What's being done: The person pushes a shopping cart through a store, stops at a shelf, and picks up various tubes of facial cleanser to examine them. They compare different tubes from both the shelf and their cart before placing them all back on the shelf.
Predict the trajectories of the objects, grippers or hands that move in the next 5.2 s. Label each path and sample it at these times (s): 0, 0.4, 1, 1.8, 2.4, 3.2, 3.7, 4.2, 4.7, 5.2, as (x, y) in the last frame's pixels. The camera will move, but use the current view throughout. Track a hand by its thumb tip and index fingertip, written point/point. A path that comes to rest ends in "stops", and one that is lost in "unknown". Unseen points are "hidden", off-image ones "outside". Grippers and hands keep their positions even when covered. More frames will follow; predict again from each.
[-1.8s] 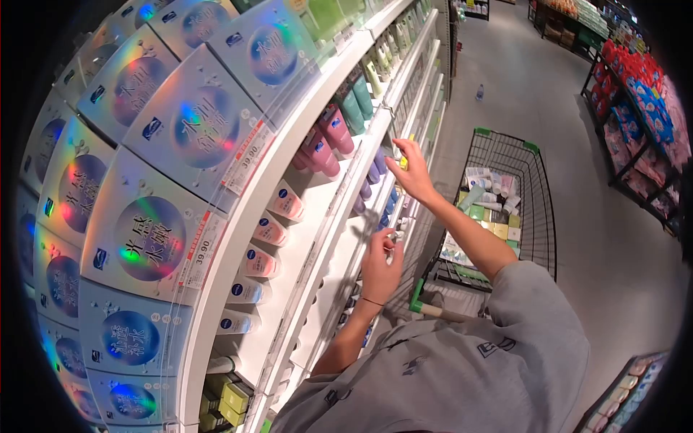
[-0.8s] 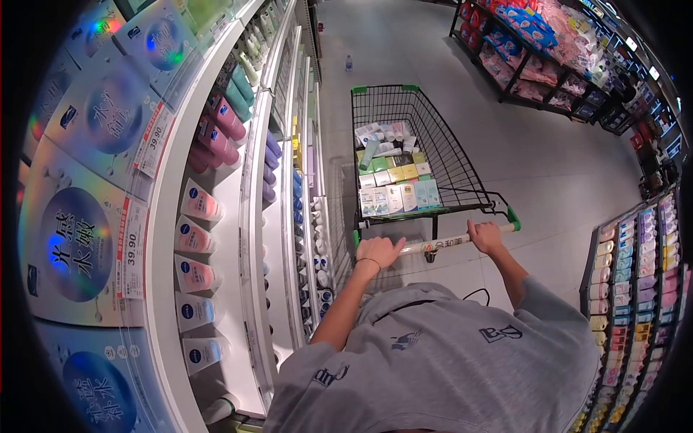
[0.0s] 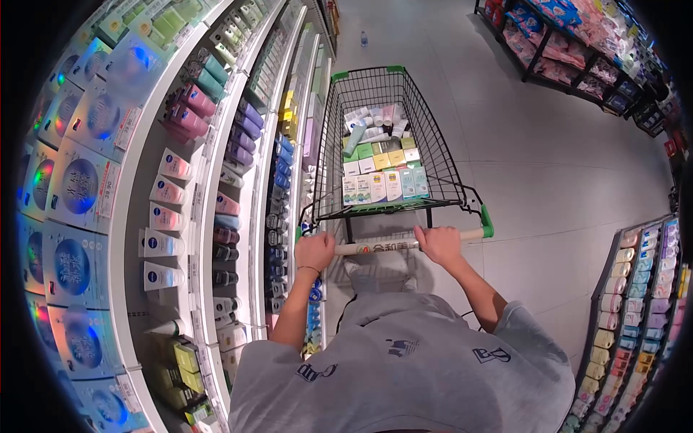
shopping cart with green trim: (384, 162) (388, 171) (394, 184) (399, 194) stops
white Nivea tube with pale pink band: (378, 116) (378, 116) (378, 116) (378, 116) (378, 116) (400, 126) (385, 113) (233, 266) (290, 363) (342, 329)
pink Nivea tube: (388, 114) (388, 114) (388, 114) (388, 114) (388, 114) (404, 126) (401, 116) (364, 240) (382, 301) (399, 295)
left hand: (331, 236)/(324, 244) (337, 258)/(333, 263) (392, 278)/(385, 277) (399, 201)/(394, 203) (398, 160)/(397, 153) (397, 153)/(394, 140) (386, 163)/(384, 156) (364, 255)/(352, 237) (377, 290)/(352, 281) (363, 285)/(340, 285)
right hand: (416, 229)/(429, 243) (426, 250)/(438, 258) (445, 274)/(455, 283) (428, 211)/(430, 219) (409, 157)/(408, 140) (402, 155)/(404, 142) (419, 152)/(413, 151) (421, 244)/(418, 231) (413, 272)/(413, 265) (399, 291)/(399, 274)

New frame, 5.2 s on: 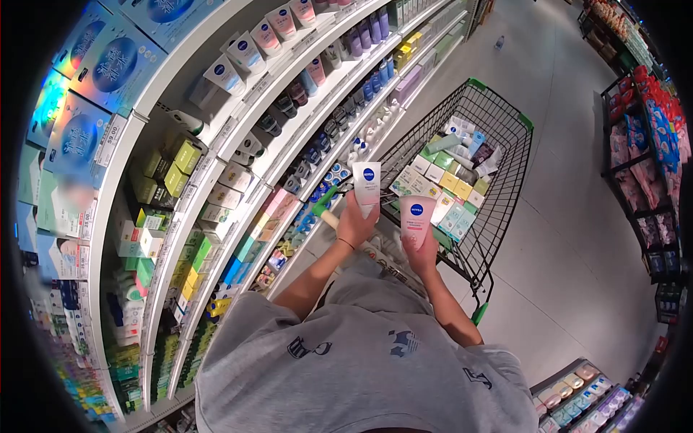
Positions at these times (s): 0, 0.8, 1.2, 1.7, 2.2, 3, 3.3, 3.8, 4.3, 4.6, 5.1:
shopping cart with green trim: (453, 189) (453, 189) (453, 189) (453, 189) (453, 189) (453, 189) (453, 189) (453, 189) (453, 189) (465, 149) (469, 146)
white Nivea tube with pale pink band: (367, 186) (361, 149) (369, 136) (376, 133) (369, 128) (294, 34) (275, 31) (276, 39) stops
pink Nivea tube: (416, 221) (419, 193) (436, 124) (348, 64) (327, 73) stops
left hand: (379, 207)/(360, 193) (363, 157)/(361, 160) (373, 145)/(364, 143) (382, 140)/(369, 129) (383, 133)/(373, 128) (300, 40)/(287, 36) (276, 36)/(265, 33) (277, 49)/(268, 48) (362, 114)/(362, 110) (408, 168)/(399, 170) (414, 166)/(402, 170)
right hand: (402, 236)/(413, 224) (407, 207)/(417, 196) (427, 137)/(434, 130) (340, 74)/(347, 62) (324, 83)/(329, 70) (309, 25)/(304, 22) (281, 31)/(281, 26) (282, 42)/(286, 33) (436, 130)/(432, 131) (457, 209)/(458, 229) (465, 207)/(463, 227)

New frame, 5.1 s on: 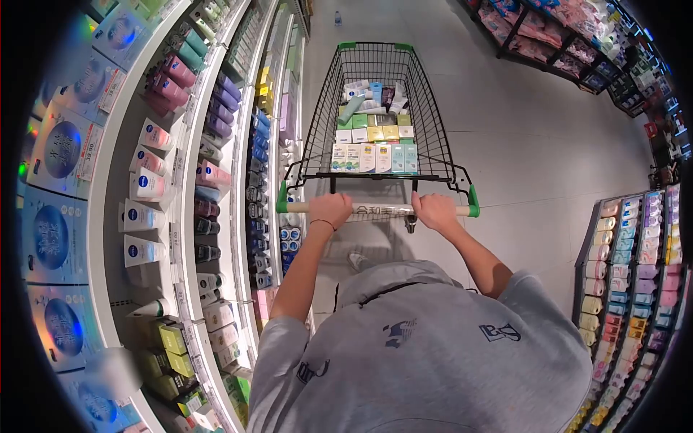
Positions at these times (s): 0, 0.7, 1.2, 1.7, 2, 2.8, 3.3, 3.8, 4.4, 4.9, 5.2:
shopping cart with green trim: (376, 132) (404, 146) (414, 161) (392, 164) stops
white Nivea tube with blue band: (355, 95) (355, 95) (355, 95) (355, 95) (367, 117) (366, 93) (389, 89) (442, 194) (333, 267) (202, 280) (178, 280)
white Nivea tube with coral label: hidden hidden hidden (379, 140) (376, 139) (391, 115) (437, 129) (436, 199) (363, 230) (257, 233) (214, 232)
left hand: (346, 197)/(338, 208) (373, 239)/(365, 254) (411, 245)/(400, 257) (364, 136)/(363, 128) (364, 135)/(361, 126) (361, 104)/(356, 102) (341, 112)/(337, 108) (357, 181)/(378, 194) (315, 234)/(316, 235) (240, 256)/(224, 249) (208, 257)/(190, 258)
right hand: (414, 196)/(425, 212) (449, 223)/(458, 235) (475, 256)/(472, 261) (388, 147)/(387, 138) (378, 145)/(380, 129) (400, 119)/(403, 121) (449, 134)/(431, 133) (446, 198)/(422, 212) (372, 264)/(362, 241) (276, 233)/(272, 233) (237, 226)/(236, 223)

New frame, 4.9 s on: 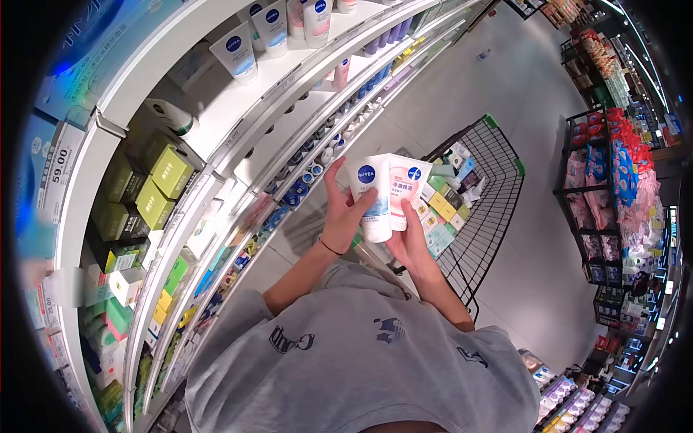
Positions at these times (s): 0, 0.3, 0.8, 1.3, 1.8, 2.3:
white Nivea tube with blue band: (372, 196) (325, 158) (286, 28) (285, 37) (295, 31) (285, 35)
white Nivea tube with coral label: (405, 191) (383, 152) outside (339, 8) (342, 5) (348, 2)
left hand: (375, 192)/(345, 161) (337, 155)/(301, 128) (296, 28)/(275, 28) (292, 38)/(271, 34) (291, 51)/(264, 37) (290, 38)/(267, 27)
right hand: (403, 200)/(389, 191) (388, 163)/(375, 153) (380, 10)/outside (338, 16)/(342, 6) (342, 17)/(345, 0) (447, 135)/(449, 125)

